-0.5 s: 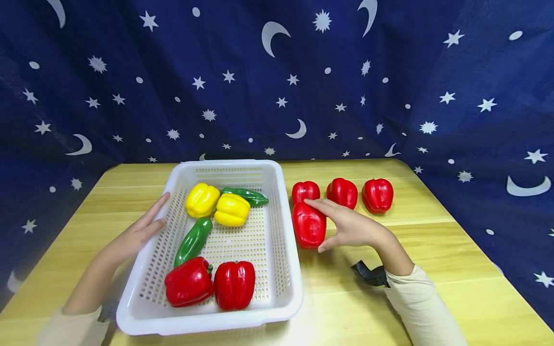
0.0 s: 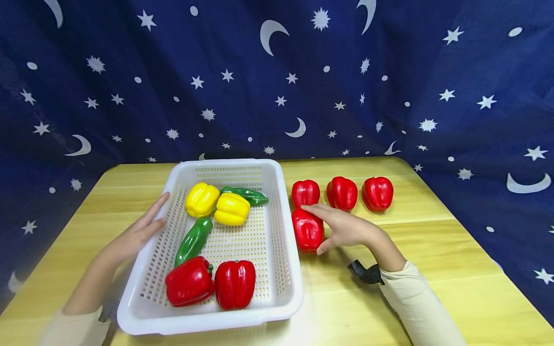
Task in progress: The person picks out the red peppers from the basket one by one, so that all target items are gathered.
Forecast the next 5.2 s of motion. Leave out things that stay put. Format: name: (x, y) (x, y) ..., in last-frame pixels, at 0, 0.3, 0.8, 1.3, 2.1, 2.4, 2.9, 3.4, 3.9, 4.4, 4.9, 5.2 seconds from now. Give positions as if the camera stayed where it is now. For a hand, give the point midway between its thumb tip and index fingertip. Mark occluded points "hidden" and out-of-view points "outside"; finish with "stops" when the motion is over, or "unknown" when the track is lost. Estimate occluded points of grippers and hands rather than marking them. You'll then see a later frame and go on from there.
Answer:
right hand: (315, 231) (316, 234) (319, 236) (322, 234) (321, 228) (309, 223) (271, 245) (248, 271) (242, 283) (240, 282) (238, 279) (237, 285)

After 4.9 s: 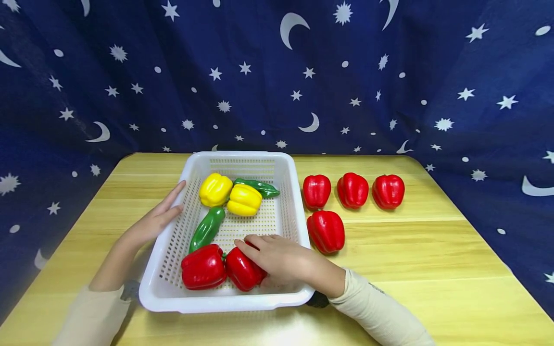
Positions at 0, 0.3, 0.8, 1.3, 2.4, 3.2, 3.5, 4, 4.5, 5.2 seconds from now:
red bell pepper: (246, 268) (248, 270) (251, 264) (265, 248) (327, 214) (367, 211) (366, 214) (363, 217) (361, 218) (358, 220)
right hand: (251, 268) (250, 274) (252, 271) (269, 252) (338, 218) (374, 213) (374, 215) (372, 218) (369, 219) (367, 220)

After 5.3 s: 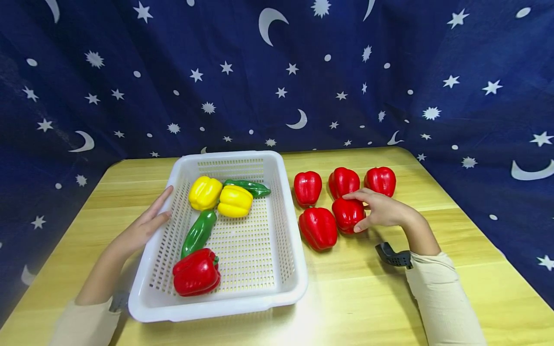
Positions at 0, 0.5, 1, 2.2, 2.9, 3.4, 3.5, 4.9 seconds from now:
right hand: (358, 215) (360, 216) (361, 218) (362, 221) (364, 223) (352, 206) (343, 202) (220, 224)

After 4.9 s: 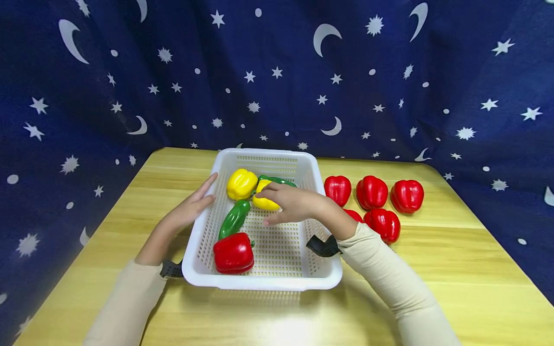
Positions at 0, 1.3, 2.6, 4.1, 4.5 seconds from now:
red bell pepper: (234, 254) (233, 254) (242, 250) (315, 202) (343, 196)
right hand: (265, 212) (251, 256) (244, 251) (322, 204) (352, 198)

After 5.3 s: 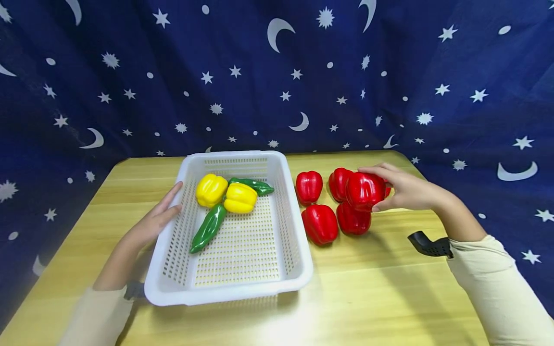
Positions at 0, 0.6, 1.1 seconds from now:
red bell pepper: (365, 191) (394, 204) (389, 213)
right hand: (374, 191) (404, 206) (399, 215)

